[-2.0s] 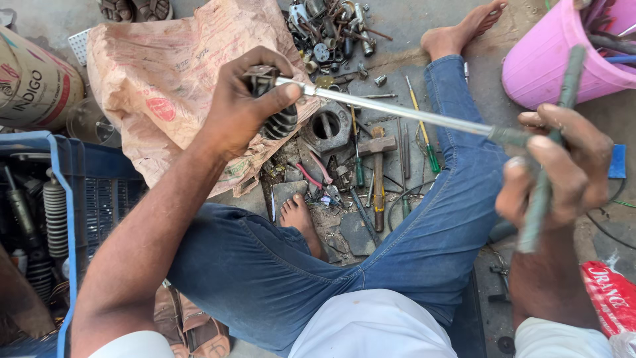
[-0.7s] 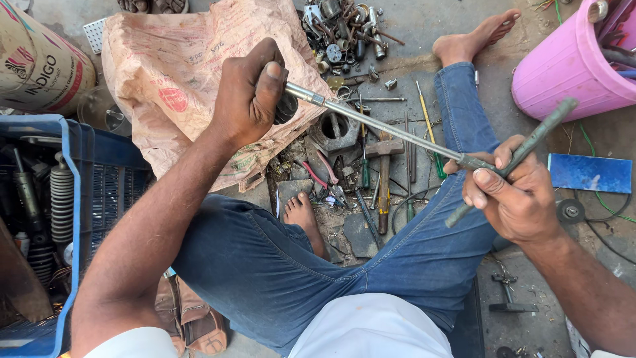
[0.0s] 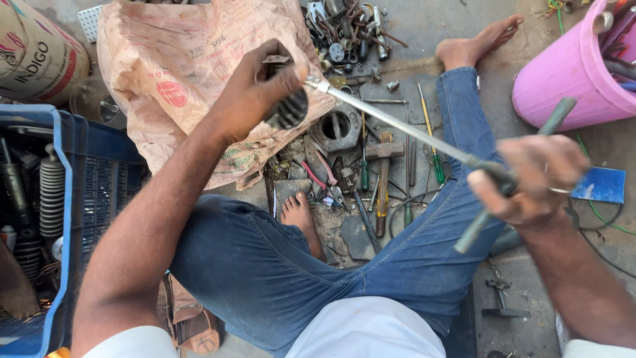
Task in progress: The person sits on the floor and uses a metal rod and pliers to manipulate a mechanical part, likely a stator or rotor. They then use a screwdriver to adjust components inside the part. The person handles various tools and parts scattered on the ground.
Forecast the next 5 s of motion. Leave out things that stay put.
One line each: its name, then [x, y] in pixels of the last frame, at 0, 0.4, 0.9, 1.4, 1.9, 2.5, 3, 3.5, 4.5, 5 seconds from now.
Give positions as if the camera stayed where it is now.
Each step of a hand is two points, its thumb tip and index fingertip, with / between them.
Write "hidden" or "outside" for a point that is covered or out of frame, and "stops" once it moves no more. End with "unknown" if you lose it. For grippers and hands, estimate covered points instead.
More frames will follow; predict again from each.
T-handle socket wrench: [432, 140] [447, 109] [429, 125] [418, 133] [434, 129] [431, 131] [410, 138] [399, 136] [390, 141] [391, 149]
black finned metal part with bracket: [285, 96] [274, 79] [278, 70] [270, 72] [288, 85] [287, 66] [278, 62] [274, 65] [274, 69] [257, 68]
left hand: [299, 66]/[294, 69] [299, 84]/[277, 60] [299, 85]/[273, 62] [298, 89]/[272, 66] [280, 84]/[293, 54] [307, 97]/[270, 31] [285, 85]/[252, 23] [280, 89]/[251, 31] [289, 88]/[261, 32] [283, 85]/[255, 47]
right hand: [481, 169]/[481, 170] [516, 129]/[530, 117] [492, 151]/[501, 116] [466, 168]/[451, 153] [507, 163]/[478, 155] [496, 173]/[469, 164] [474, 176]/[442, 167] [448, 178]/[434, 167] [425, 176]/[429, 153] [436, 182]/[436, 165]

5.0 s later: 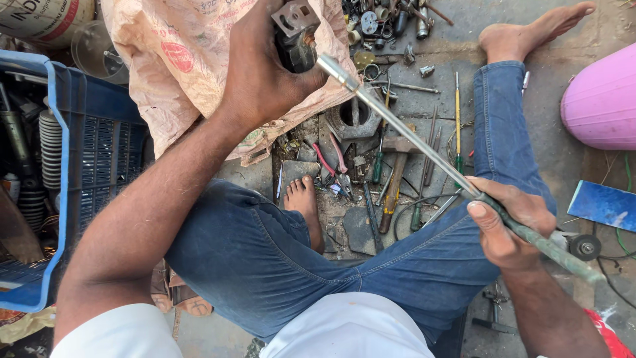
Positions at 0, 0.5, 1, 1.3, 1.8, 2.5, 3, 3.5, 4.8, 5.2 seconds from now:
T-handle socket wrench: [429, 152] [422, 154] [415, 155] [415, 151] [420, 160] [498, 117] [439, 110] [480, 102] [483, 104] [487, 104]
black finned metal part with bracket: [296, 38] [301, 37] [302, 46] [303, 48] [309, 53] [322, 74] [409, 139] [450, 134] [452, 136] [457, 136]
pink-handled pliers: [338, 169] [338, 169] [338, 169] [338, 169] [338, 169] [338, 169] [338, 169] [338, 169] [331, 171] [371, 164]
left hand: [323, 61]/[299, 13] [340, 63]/[301, 16] [326, 67]/[302, 30] [329, 68]/[309, 24] [322, 73]/[304, 47] [347, 97]/[330, 65] [405, 153]/[409, 133] [342, 154]/[353, 141] [321, 171]/[315, 164] [353, 175]/[342, 171]
right hand: [473, 199]/[477, 180] [468, 208]/[458, 186] [467, 204]/[448, 186] [467, 203]/[452, 184] [457, 199]/[464, 182] [477, 174]/[479, 161] [425, 151]/[426, 133] [485, 130]/[471, 116] [487, 131]/[468, 118] [492, 132]/[472, 118]

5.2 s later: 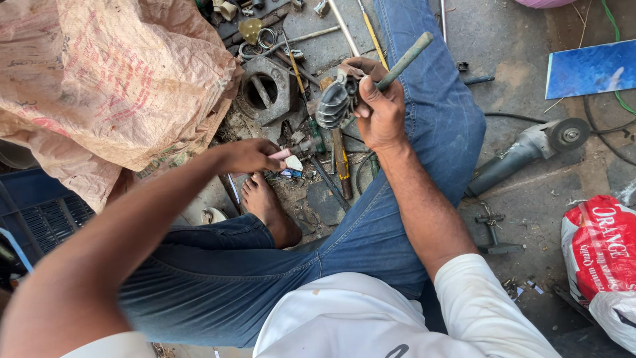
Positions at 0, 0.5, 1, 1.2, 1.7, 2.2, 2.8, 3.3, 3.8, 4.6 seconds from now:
T-handle socket wrench: [353, 46] [349, 46] [349, 53] [346, 51] [333, 83] [311, 97] [378, 60] [377, 61] [380, 64] [382, 66]
black finned metal part with bracket: [339, 97] [331, 101] [320, 102] [319, 102] [302, 100] [303, 138] [338, 72] [339, 71] [342, 67] [344, 63]
pink-handled pliers: [290, 151] [284, 120] [279, 113] [281, 114] [272, 90] [289, 103] [279, 123] [290, 133] [294, 130] [299, 122]
left hand: [282, 167]/[277, 164] [271, 154]/[266, 140] [274, 147]/[267, 127] [274, 146]/[268, 127] [293, 132]/[283, 123] [293, 148]/[292, 134] [277, 157]/[280, 144] [283, 168]/[278, 157] [289, 166]/[288, 156] [307, 161]/[299, 152]
right hand: [368, 79]/[351, 65] [352, 85]/[342, 67] [340, 89]/[336, 70] [340, 89]/[335, 69] [321, 108]/[320, 101] [305, 118]/[291, 119] [359, 82]/[350, 78] [364, 81]/[356, 72] [361, 83]/[353, 76] [355, 86]/[355, 84]

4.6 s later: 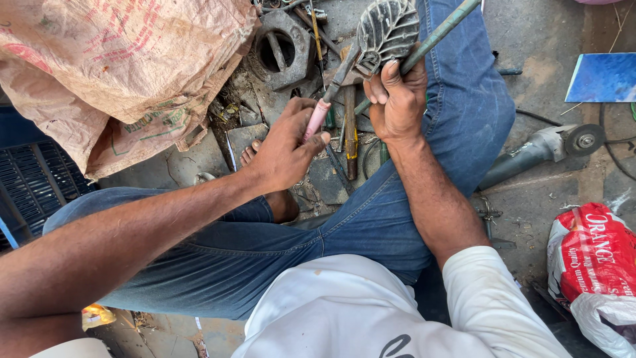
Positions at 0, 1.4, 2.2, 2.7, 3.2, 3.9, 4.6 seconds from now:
T-handle socket wrench: [427, 45] [417, 44] [454, 48] [414, 95] [414, 93] [425, 78] [402, 92]
black finned metal part with bracket: [387, 35] [378, 35] outside outside outside outside outside
pink-handled pliers: [329, 93] [317, 91] [155, 38] [163, 53] [171, 59] [178, 64] [160, 65]
left hand: [331, 137]/[322, 127] [319, 133]/[312, 115] [204, 93]/[184, 95] [206, 108]/[183, 96] [208, 108]/[185, 96] [200, 116]/[178, 86] [203, 123]/[188, 108]
right hand: [394, 63]/[394, 60] [388, 61]/[380, 65] [472, 144]/[493, 106] [526, 178]/[507, 148] [527, 162]/[500, 141] [546, 135]/[541, 122] [480, 180]/[486, 156]

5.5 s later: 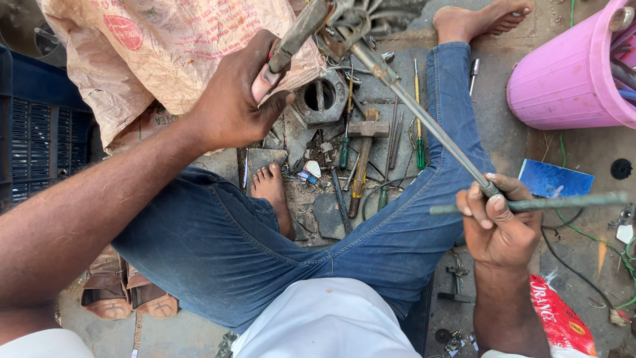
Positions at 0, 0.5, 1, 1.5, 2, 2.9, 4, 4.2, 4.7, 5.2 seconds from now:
T-handle socket wrench: [442, 137] [443, 136] [442, 130] [372, 121] [410, 118] [411, 120] [406, 125] [411, 132] [369, 143] [384, 141]
black finned metal part with bracket: [363, 18] [377, 14] [366, 7] outside outside outside outside outside [336, 21] [321, 12]
pink-handled pliers: [281, 58] [289, 57] [273, 36] [267, 28] [275, 36] [272, 38] [266, 35] [275, 40] [276, 58] [265, 48]
left hand: [292, 98]/[281, 66] [294, 102]/[286, 66] [296, 91]/[284, 76] [292, 84]/[280, 69] [292, 97]/[283, 72] [290, 94]/[280, 64] [280, 93]/[266, 66] [283, 100]/[271, 71] [271, 112]/[265, 88] [265, 107]/[254, 85]
right hand: [501, 202]/[496, 185] [484, 199]/[492, 189] [474, 191]/[478, 180] [374, 150]/[379, 138] [433, 164]/[430, 152] [462, 185]/[454, 170] [455, 202]/[512, 181] [457, 203]/[513, 169] [399, 214]/[402, 194] [440, 214]/[445, 191]

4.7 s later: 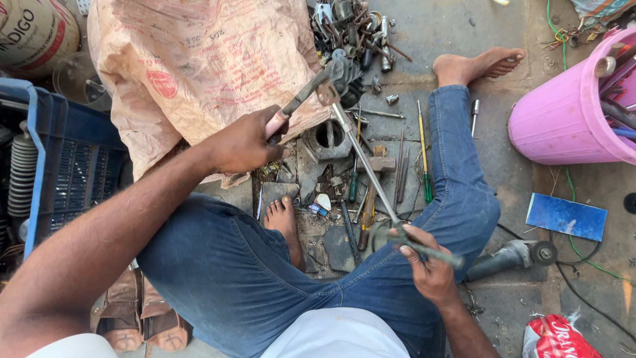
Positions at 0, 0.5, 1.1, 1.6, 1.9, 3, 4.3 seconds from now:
T-handle socket wrench: [373, 179] [385, 177] [373, 179] [394, 173] [393, 166] stops
black finned metal part with bracket: [340, 78] [327, 70] [327, 63] [328, 58] [323, 51] [317, 55] [319, 59]
pink-handled pliers: [289, 107] [280, 100] [275, 94] [275, 92] [271, 91] stops
left hand: [283, 152]/[279, 132] [279, 148]/[270, 130] [274, 145]/[265, 125] [278, 145]/[269, 124] [278, 142]/[267, 120] [276, 142]/[265, 119] [273, 143]/[264, 124]
right hand: [404, 247]/[406, 226] [442, 245]/[445, 222] [404, 247]/[407, 226] [427, 218]/[440, 201] [449, 232]/[465, 201] [434, 233]/[446, 233] [434, 232]/[441, 229]

